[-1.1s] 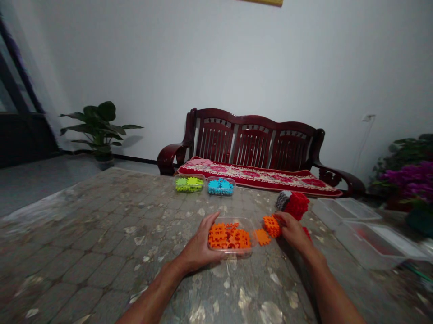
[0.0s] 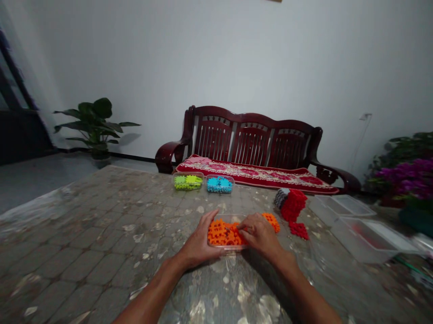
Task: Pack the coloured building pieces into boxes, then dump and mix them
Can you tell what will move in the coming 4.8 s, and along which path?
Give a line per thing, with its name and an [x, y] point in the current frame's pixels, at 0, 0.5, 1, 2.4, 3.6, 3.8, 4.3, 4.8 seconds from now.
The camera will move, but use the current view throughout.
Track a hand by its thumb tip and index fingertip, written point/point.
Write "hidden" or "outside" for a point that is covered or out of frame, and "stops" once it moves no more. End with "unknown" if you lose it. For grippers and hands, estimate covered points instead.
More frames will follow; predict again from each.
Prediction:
right hand: [243, 231]/[237, 232] [272, 223]/[269, 209] [265, 221]/[262, 207] [271, 224]/[267, 210] unknown

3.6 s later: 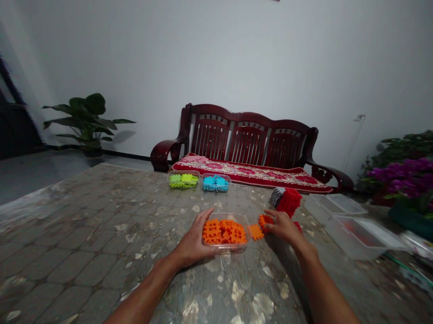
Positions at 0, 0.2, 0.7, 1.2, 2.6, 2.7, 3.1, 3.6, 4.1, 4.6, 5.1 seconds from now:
orange building piece: hidden hidden hidden hidden [264, 222] [265, 223] [258, 215] [225, 224] hidden hidden hidden
orange building piece: hidden hidden hidden hidden hidden hidden hidden [264, 224] [264, 224] [266, 224] [236, 219]

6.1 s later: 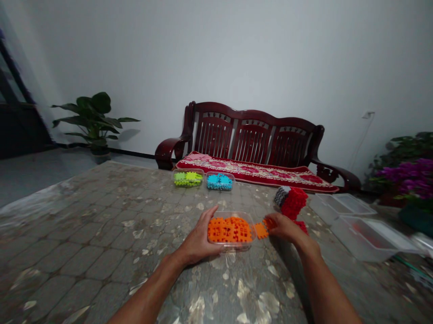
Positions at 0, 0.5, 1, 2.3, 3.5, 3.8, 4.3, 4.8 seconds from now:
clear box of orange pieces: [230, 231] [230, 231] [225, 231] [232, 231] [229, 225] [229, 219] [247, 207] [250, 190]
orange building piece: hidden [267, 215] [233, 223] hidden hidden hidden hidden hidden
solid orange building tile: [260, 230] [260, 230] hidden [262, 215] [235, 219] hidden hidden hidden
left hand: [231, 247]/[217, 207] [229, 246]/[218, 207] [225, 248]/[219, 207] [231, 247]/[216, 206] [224, 237]/[213, 205] [220, 228]/[210, 204] [216, 230]/[210, 206] [213, 233]/[211, 209]

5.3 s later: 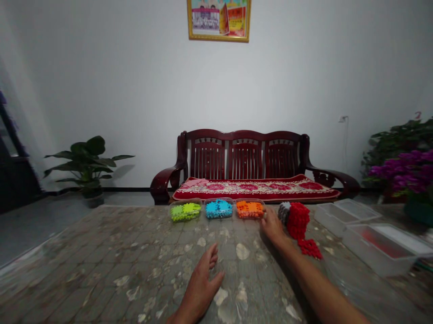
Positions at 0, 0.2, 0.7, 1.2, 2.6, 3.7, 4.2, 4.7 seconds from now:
clear box with white-labelled hinged lid: [386, 248] [386, 248] [386, 248] [386, 248] [386, 248] [373, 214] [253, 262] hidden
left hand: [219, 275]/[216, 245] [219, 277]/[220, 247] [227, 278]/[229, 259] [228, 282]/[223, 261] [226, 281]/[223, 261] [226, 282]/[223, 261] [218, 267]/[215, 251] unknown
right hand: [264, 220]/[261, 212] [265, 235]/[259, 226] [258, 260]/[257, 246] [263, 274]/[261, 258] [274, 291]/[263, 277] [375, 241]/[361, 229] [277, 290]/[259, 277] [302, 285]/[293, 271]

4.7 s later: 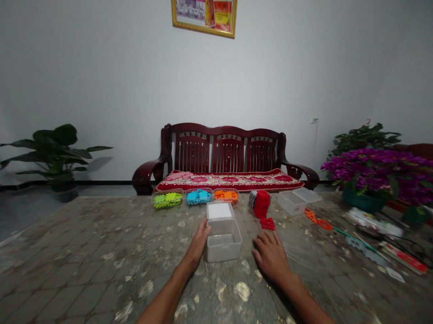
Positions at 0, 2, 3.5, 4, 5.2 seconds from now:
stack of red building pieces: [261, 203] [261, 203] [261, 203] [261, 203] [256, 218]

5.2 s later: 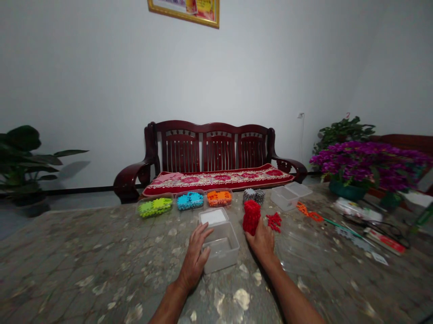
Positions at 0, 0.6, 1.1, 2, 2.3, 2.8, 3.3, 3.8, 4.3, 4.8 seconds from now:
stack of red building pieces: [252, 218] [253, 233] [254, 236] [253, 233] stops
red square frame piece: hidden hidden hidden hidden [253, 219] [253, 219] [253, 218] [249, 224] [218, 241] [216, 257]
left hand: [208, 245]/[213, 231] [208, 253]/[214, 236] [210, 253]/[215, 236] stops
right hand: [250, 231]/[259, 217] [252, 248]/[259, 230] [252, 248]/[260, 228] [252, 249]/[260, 228] [255, 251]/[260, 229] [257, 222]/[261, 209] [255, 224]/[258, 208] [251, 230]/[256, 208] [225, 247]/[219, 220] [253, 224]/[251, 216]

